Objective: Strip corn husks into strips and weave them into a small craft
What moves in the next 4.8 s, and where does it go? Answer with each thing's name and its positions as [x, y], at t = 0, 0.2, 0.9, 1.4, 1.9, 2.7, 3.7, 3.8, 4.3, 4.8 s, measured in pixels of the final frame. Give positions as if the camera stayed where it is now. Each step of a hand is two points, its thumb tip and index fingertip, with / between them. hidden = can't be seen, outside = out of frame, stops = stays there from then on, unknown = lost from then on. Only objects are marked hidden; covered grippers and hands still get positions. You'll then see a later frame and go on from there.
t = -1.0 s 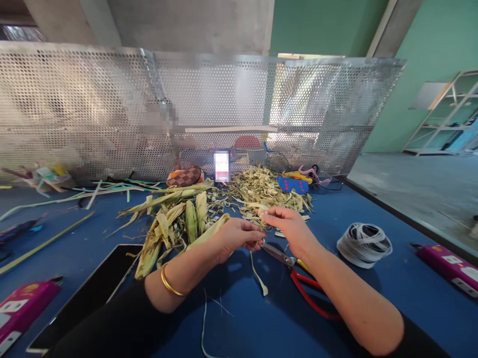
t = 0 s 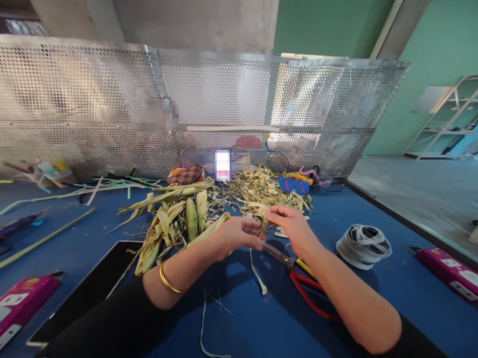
wide pale corn husk: [211, 231] [211, 231] [211, 231] [211, 231] [198, 248] [243, 227] [245, 219] [244, 219] [242, 218] [233, 208]
pale corn husk strip: hidden hidden hidden hidden hidden hidden hidden [257, 214] [263, 207] [271, 195]
thin curved husk sliver: [257, 274] [257, 274] [257, 274] [257, 274] [248, 249] [251, 253] stops
left hand: [265, 249]/[269, 233] [261, 238]/[261, 224] [231, 192]/[233, 194] [208, 176]/[212, 178] [226, 234]/[210, 228] [249, 203]/[249, 208] [249, 210]/[245, 215] [248, 210]/[243, 214] [246, 210]/[242, 215] [235, 200]/[230, 204]
right hand: [263, 213]/[264, 217] [266, 210]/[267, 214] [280, 192]/[274, 197] [248, 229]/[248, 232] [251, 222]/[248, 221] [243, 230]/[244, 232] [255, 224]/[261, 232] [259, 219]/[265, 227] [275, 223]/[270, 223] [275, 217]/[271, 217]

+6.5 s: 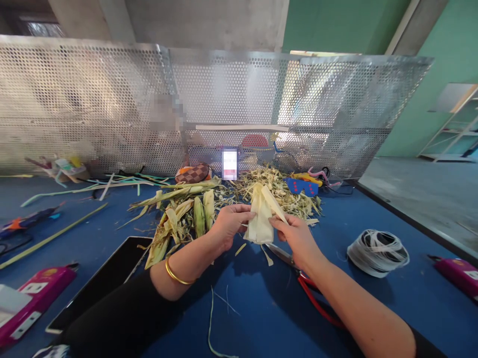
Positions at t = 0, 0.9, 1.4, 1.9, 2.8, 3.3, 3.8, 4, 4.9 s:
wide pale corn husk: [259, 218] [241, 229] [241, 229] [241, 229] [241, 229] hidden hidden hidden hidden
pale corn husk strip: [274, 204] [259, 206] [264, 202] [265, 209] [272, 218] [263, 239] [262, 237] [270, 242] [269, 256]
left hand: [259, 215]/[258, 213] [253, 200]/[252, 196] [239, 193]/[236, 196] [243, 207]/[247, 197] [273, 218]/[269, 226] [277, 223]/[269, 231] [273, 220]/[267, 228] [278, 225]/[270, 233] [272, 217]/[266, 224]
right hand: [268, 219]/[273, 226] [267, 217]/[265, 227] [278, 210]/[282, 219] [278, 212]/[279, 215] [280, 209]/[281, 214] [273, 218]/[275, 214] [272, 216]/[275, 222] [273, 215]/[276, 220] [266, 224]/[272, 229]

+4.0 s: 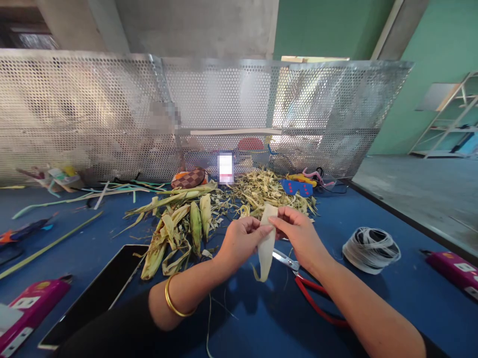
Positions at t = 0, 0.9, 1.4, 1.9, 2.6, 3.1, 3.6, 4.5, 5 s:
pale corn husk strip: [266, 244] [265, 258] [267, 256] [264, 255] [263, 259] [256, 255] [261, 252] [252, 251] [251, 249]
left hand: [273, 227]/[266, 235] [267, 220]/[262, 227] [267, 222]/[267, 228] [264, 220]/[265, 229] [265, 221]/[265, 232] [262, 217]/[263, 225] [266, 218]/[265, 229] [261, 218]/[259, 230] [258, 217]/[258, 227]
right hand: [267, 217]/[271, 222] [261, 227]/[267, 231] [262, 222]/[262, 222] [264, 220]/[266, 224] [265, 220]/[269, 229] [263, 219]/[265, 220] [265, 218]/[268, 225] stops

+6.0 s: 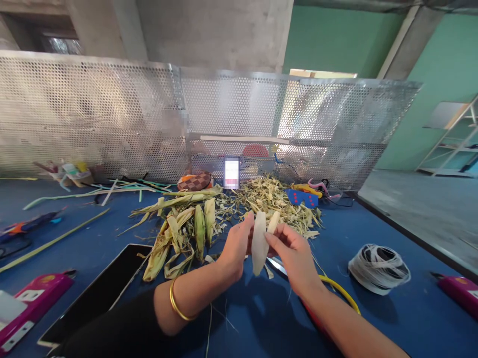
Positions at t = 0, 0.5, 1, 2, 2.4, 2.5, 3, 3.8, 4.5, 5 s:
pale corn husk strip: [259, 243] [256, 232] [252, 230] [224, 214] [236, 210] [244, 214] [245, 216] [273, 232] [278, 239] [276, 221]
narrow corn husk strip: [273, 223] [277, 226] [273, 219] [306, 196] [288, 198] [272, 207] [249, 210] [283, 225] hidden hidden
left hand: [259, 215]/[263, 233] [263, 220]/[261, 233] [256, 220]/[255, 231] [237, 207]/[239, 219] [252, 212]/[258, 218] [262, 217]/[270, 223] [265, 218]/[273, 226] [286, 247]/[288, 269] [286, 251]/[287, 266] [269, 222]/[257, 241]
right hand: [263, 233]/[270, 243] [270, 228]/[275, 239] [261, 236]/[264, 246] [303, 217]/[300, 224] [294, 217]/[293, 222] [282, 223]/[281, 230] [260, 240]/[262, 253] [278, 224]/[273, 220] [284, 219]/[284, 225] [294, 213]/[294, 214]

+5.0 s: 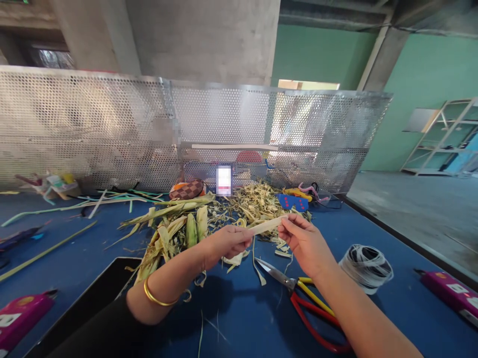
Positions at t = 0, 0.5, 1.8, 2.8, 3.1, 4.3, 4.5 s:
wide pale corn husk: [235, 256] [235, 256] [235, 245] [253, 224] [252, 225] [248, 218] [250, 218]
pale corn husk strip: [265, 227] [266, 227] [271, 216] hidden hidden hidden hidden
left hand: [258, 228]/[248, 247] [252, 227]/[249, 244] [237, 247]/[229, 245] [256, 233]/[254, 234] [257, 237]/[255, 237] [259, 234]/[257, 236] [259, 239]/[257, 236]
right hand: [282, 218]/[283, 219] [279, 220]/[281, 208] [278, 227]/[274, 237] [258, 233]/[262, 243] [261, 233]/[262, 236] [259, 240]/[260, 238] [260, 242]/[259, 239]

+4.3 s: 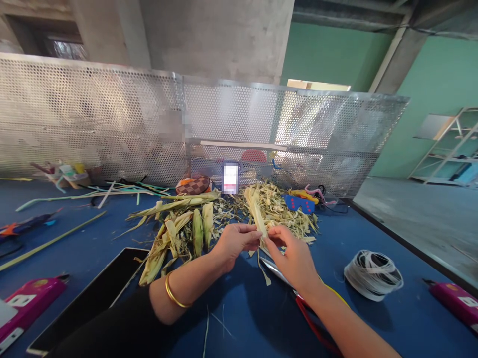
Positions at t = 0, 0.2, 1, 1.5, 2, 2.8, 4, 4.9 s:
wide pale corn husk: [257, 216] [258, 216] [261, 228] [254, 229] [250, 225] [252, 224] [244, 216] [244, 216]
tapered corn husk piece: hidden hidden hidden [294, 216] [300, 208] [274, 216] [272, 233] [301, 230]
left hand: [267, 233]/[264, 234] [267, 237]/[265, 235] [267, 235]/[262, 233] [257, 239]/[255, 236] [253, 232]/[251, 229] [257, 228]/[257, 230] [263, 233]/[260, 245] [281, 259]/[282, 271]
right hand: [267, 239]/[267, 236] [267, 240]/[266, 238] [274, 232]/[277, 241] [312, 217]/[311, 216] [311, 212]/[309, 212] [273, 225]/[275, 234] [282, 225]/[281, 225] [323, 208]/[324, 213]

